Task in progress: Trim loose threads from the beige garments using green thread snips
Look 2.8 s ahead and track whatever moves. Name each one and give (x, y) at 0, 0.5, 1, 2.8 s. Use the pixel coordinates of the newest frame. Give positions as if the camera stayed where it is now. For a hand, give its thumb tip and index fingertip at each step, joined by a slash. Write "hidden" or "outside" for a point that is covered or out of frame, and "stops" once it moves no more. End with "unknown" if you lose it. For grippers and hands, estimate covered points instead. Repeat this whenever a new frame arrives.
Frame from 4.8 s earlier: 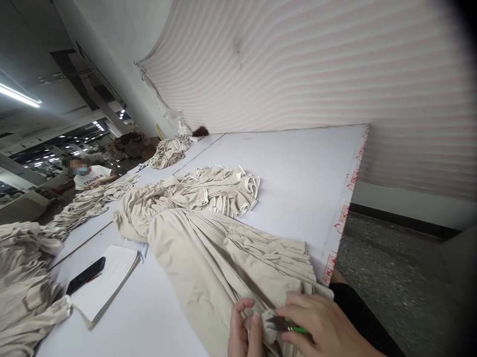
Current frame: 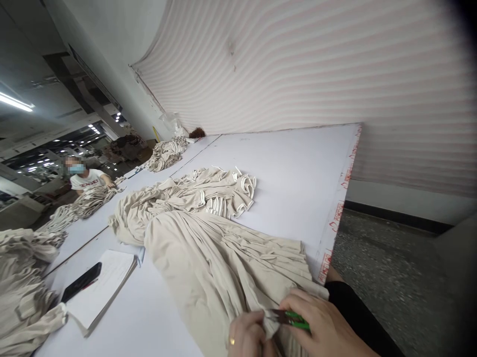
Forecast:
green thread snips: (288, 318) (287, 318) (306, 294) (307, 326)
right hand: (291, 318)/(285, 320) (281, 326)/(273, 321) (310, 298)/(299, 290) (306, 333)/(294, 319)

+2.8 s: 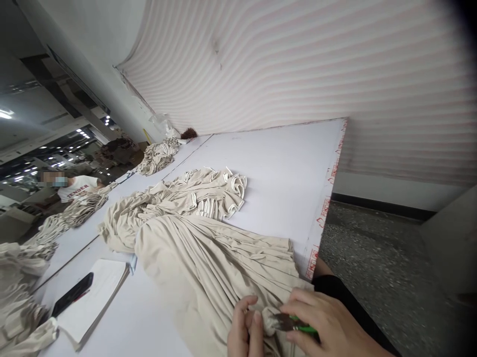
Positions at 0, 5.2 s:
green thread snips: (293, 324) (311, 339)
beige garment: (209, 280) (219, 284)
right hand: (291, 332)/(281, 319) (307, 341)/(303, 348)

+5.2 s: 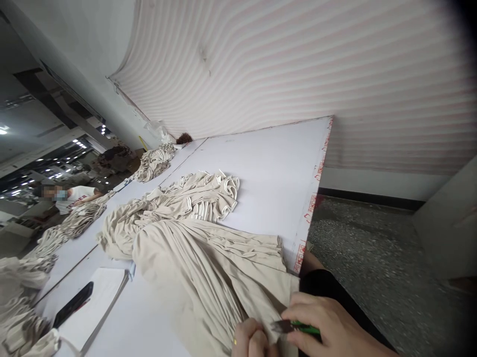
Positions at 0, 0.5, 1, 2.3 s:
green thread snips: (294, 327) (296, 323) (287, 321) (286, 314)
beige garment: (210, 283) (210, 282) (207, 281) (207, 273)
right hand: (291, 330)/(287, 336) (292, 328)/(288, 334) (287, 327)/(279, 319) (285, 320)/(276, 310)

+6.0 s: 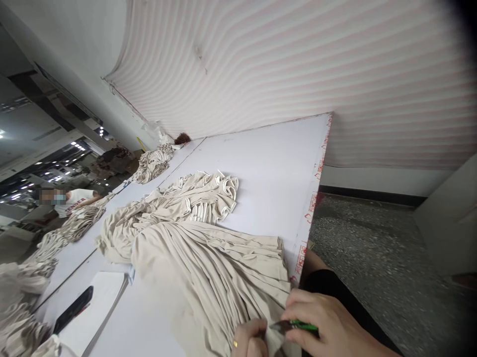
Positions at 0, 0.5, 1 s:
green thread snips: (293, 325) (292, 321) (283, 328)
right hand: (291, 335)/(284, 333) (292, 332)/(282, 325) (287, 335)/(276, 325)

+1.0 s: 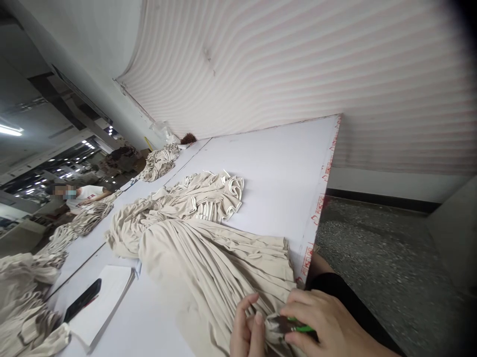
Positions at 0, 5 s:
right hand: (293, 333)/(282, 323) (290, 336)/(279, 333)

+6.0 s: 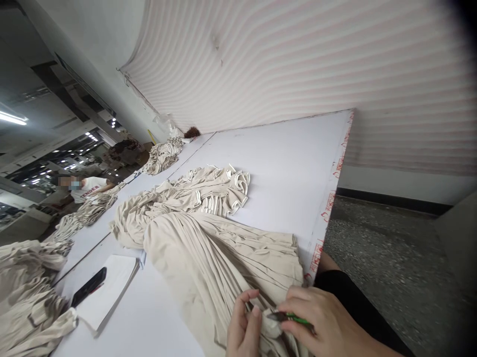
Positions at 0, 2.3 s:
green thread snips: (290, 318) (301, 333)
left hand: (256, 303)/(256, 294) (264, 316)/(262, 309)
right hand: (286, 325)/(277, 319) (302, 338)/(290, 326)

